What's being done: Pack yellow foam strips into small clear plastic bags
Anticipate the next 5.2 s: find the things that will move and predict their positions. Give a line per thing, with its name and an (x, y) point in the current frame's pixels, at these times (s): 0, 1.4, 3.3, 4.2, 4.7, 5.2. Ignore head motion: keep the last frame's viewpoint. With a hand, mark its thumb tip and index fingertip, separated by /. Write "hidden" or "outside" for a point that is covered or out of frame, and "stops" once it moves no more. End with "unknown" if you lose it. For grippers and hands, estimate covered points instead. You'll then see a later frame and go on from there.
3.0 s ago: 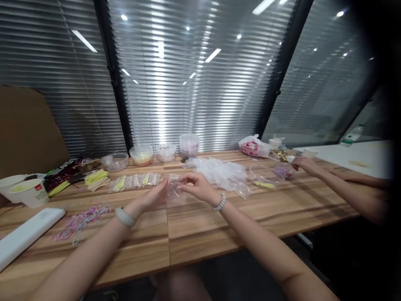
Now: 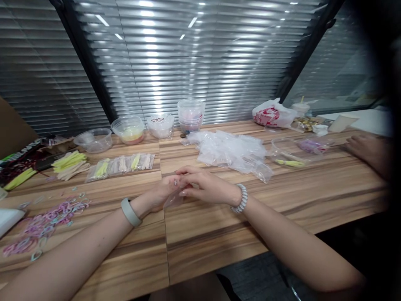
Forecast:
small clear plastic bag: (175, 196) (183, 188) (173, 176) (174, 176) (174, 173) (172, 171)
bunch of beige strips: hidden hidden hidden hidden (209, 128) (186, 160)

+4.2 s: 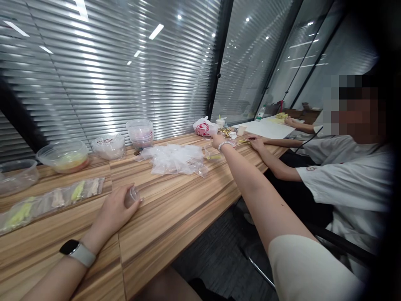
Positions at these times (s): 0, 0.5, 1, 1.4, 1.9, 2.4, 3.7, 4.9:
small clear plastic bag: (132, 196) (130, 193) (128, 191) (130, 193) (132, 194) (134, 195) (132, 193) (44, 193)
bunch of beige strips: hidden (157, 145) (141, 177) (137, 185) (134, 192) (134, 195) (132, 193) (44, 193)
left hand: (139, 198)/(134, 185) (138, 193)/(132, 181) (137, 193)/(128, 181) (138, 196)/(130, 183) (139, 199)/(134, 183) (141, 200)/(137, 184) (139, 198)/(130, 180) (56, 194)/(35, 198)

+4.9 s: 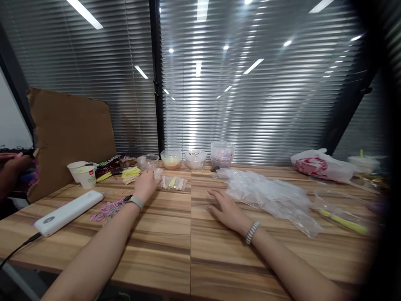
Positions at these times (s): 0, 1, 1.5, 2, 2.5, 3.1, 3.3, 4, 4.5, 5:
small clear plastic bag: hidden hidden hidden hidden hidden (229, 187) (220, 187) (204, 205) (206, 206) (200, 198)
left hand: (161, 177)/(153, 175) (160, 177)/(152, 176) (200, 211)/(200, 194) (202, 215)/(202, 202) (203, 215)/(201, 202) (203, 216)/(202, 202) (202, 213)/(200, 190) (204, 212)/(207, 192) (207, 215)/(209, 195) (194, 206)/(201, 191)
right hand: (211, 205)/(209, 192) (208, 213)/(204, 206) (206, 214)/(203, 205) (221, 195)/(220, 183) (232, 197)/(233, 189) (236, 189)/(230, 184) (227, 186)/(229, 185) (209, 205)/(204, 201) (209, 204)/(211, 217) (194, 215)/(191, 210)

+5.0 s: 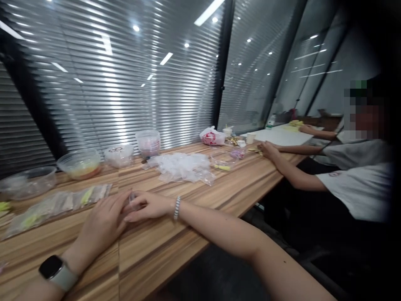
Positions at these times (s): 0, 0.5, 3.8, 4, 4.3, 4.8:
bunch of yellow foam strips: (222, 167) (222, 167) hidden (214, 149) (192, 160) (144, 184)
left hand: (127, 212)/(130, 192) (126, 212)/(130, 193) (135, 209)/(138, 191) stops
right hand: (124, 223)/(121, 218) (124, 224)/(130, 209) (213, 150)/(217, 152) (215, 150)/(218, 149) (187, 140)/(192, 147) (149, 175)/(150, 177)

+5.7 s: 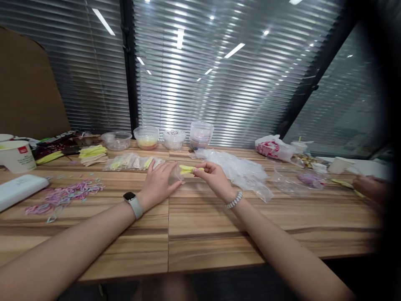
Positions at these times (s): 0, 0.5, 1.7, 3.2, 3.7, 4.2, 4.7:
small clear plastic bag: (176, 175) (176, 175) (181, 178) (187, 181) (187, 181) (185, 178) (182, 175)
bunch of yellow foam strips: (188, 170) (185, 176) (184, 176) (187, 181) (186, 180) (185, 180) (183, 175)
left hand: (182, 180)/(179, 163) (181, 179)/(180, 164) (183, 184)/(183, 167) (188, 189)/(189, 173) (188, 188)/(188, 171) (187, 187)/(186, 169) (186, 183)/(182, 162)
right hand: (193, 170)/(195, 168) (189, 178)/(193, 179) (189, 178)/(189, 171) (188, 183)/(189, 168) (192, 179)/(190, 165) (192, 176)/(191, 165) (188, 178)/(186, 180)

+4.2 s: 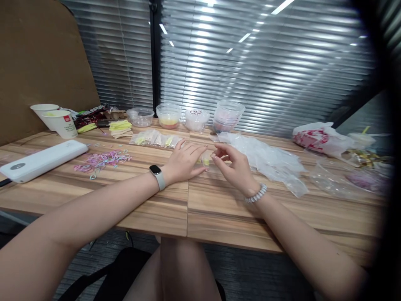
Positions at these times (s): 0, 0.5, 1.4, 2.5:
small clear plastic bag: (206, 159) (203, 155) (208, 156) (169, 125)
bunch of yellow foam strips: (206, 161) (203, 156) (206, 157) (169, 125)
left hand: (207, 168)/(207, 150) (206, 164)/(204, 142) (206, 171)/(210, 149) (168, 133)/(171, 126)
right hand: (213, 157)/(214, 146) (209, 159)/(207, 161) (213, 154)/(211, 163) (210, 156)/(205, 160)

